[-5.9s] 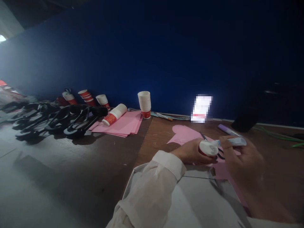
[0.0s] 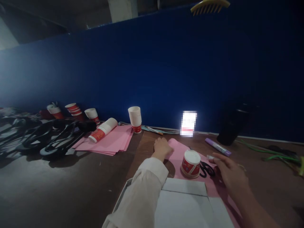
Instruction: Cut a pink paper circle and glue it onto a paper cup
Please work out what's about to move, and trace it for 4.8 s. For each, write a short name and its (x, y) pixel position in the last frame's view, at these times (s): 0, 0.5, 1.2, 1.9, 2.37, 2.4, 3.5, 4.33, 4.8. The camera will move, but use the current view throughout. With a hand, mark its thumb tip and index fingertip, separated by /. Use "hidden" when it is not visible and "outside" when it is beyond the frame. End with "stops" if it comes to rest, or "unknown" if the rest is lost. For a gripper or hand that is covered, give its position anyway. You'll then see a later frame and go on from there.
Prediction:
white and blue glue pen: (214, 159) hidden hidden hidden hidden hidden (223, 164) stops
pink paper circle: (173, 143) (173, 144) (172, 137) (184, 143) (195, 154) (195, 154) (197, 160) (196, 161) (196, 162)
left hand: (173, 150)/(164, 142) (171, 150)/(167, 143) (171, 143)/(167, 133) (181, 145)/(178, 138) (187, 149)/(181, 152) (187, 149)/(181, 152) (191, 153)/(181, 156) (190, 151)/(183, 158) (186, 153)/(184, 158)
right hand: (213, 157)/(211, 155) (211, 159)/(208, 157) (209, 158)/(207, 157) (214, 157)/(210, 155) (207, 157)/(205, 157) (207, 157)/(205, 157) (200, 154)/(205, 165) (199, 155)/(204, 164) (198, 156)/(204, 166)

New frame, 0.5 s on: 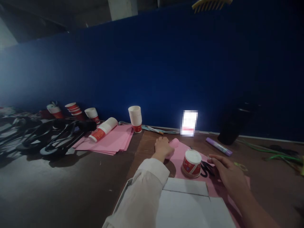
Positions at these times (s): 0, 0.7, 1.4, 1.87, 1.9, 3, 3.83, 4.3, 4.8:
pink paper circle: (174, 143) (173, 136) (186, 142) (197, 153) (197, 153) (199, 159) (198, 161) (197, 162) (197, 156)
left hand: (172, 149)/(168, 142) (172, 142)/(168, 132) (182, 144)/(178, 138) (188, 148)/(182, 151) (188, 149)/(182, 152) (191, 152)/(182, 156) (191, 151)/(183, 157) (187, 152)/(184, 158) (186, 144)/(182, 153)
right hand: (212, 158)/(209, 157) (210, 158)/(207, 156) (215, 156)/(211, 154) (208, 157)/(206, 157) (208, 157)/(206, 157) (201, 154)/(206, 164) (200, 154)/(205, 164) (199, 155)/(205, 165) (201, 153)/(209, 165)

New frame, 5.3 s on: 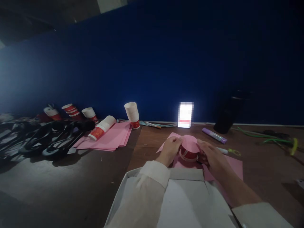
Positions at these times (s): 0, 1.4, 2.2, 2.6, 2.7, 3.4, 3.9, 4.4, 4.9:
short red and white paper cup: (189, 154) (184, 162) stops
pink paper circle: (190, 143) (185, 151) (186, 151) (186, 151) (186, 151) (186, 152) stops
left hand: (183, 137)/(180, 144) (178, 139)/(176, 147) (181, 142)/(178, 145) (181, 141)/(178, 145) (182, 141)/(178, 145) (183, 141)/(179, 146) (183, 142)/(180, 146) (183, 142)/(181, 146) (185, 146)/(178, 144)
right hand: (195, 139)/(199, 147) (188, 145)/(188, 147) (188, 144)/(191, 150) (188, 144)/(191, 149) (188, 144)/(192, 150) (186, 140)/(185, 145) (185, 140)/(184, 144) (184, 141)/(182, 144) (183, 151)/(184, 145)

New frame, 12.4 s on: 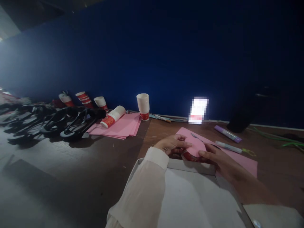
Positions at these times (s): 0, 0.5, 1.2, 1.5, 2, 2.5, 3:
short red and white paper cup: (195, 157) (195, 157) (195, 155) (194, 152) (193, 143) (196, 145) (191, 141)
pink paper circle: (195, 148) (195, 147) (196, 147) (195, 143) (194, 136) (197, 138) (193, 134)
left hand: (195, 145)/(189, 139) (196, 153)/(191, 138) (191, 164)/(192, 142) (197, 160)/(197, 141) (194, 144)/(194, 129) (192, 146)/(193, 130) (188, 141)/(186, 128)
right hand: (196, 148)/(192, 141) (192, 149)/(190, 141) (193, 161)/(191, 144) (193, 157)/(194, 141) (196, 146)/(198, 134) (201, 138)/(196, 138) (200, 139)/(197, 138)

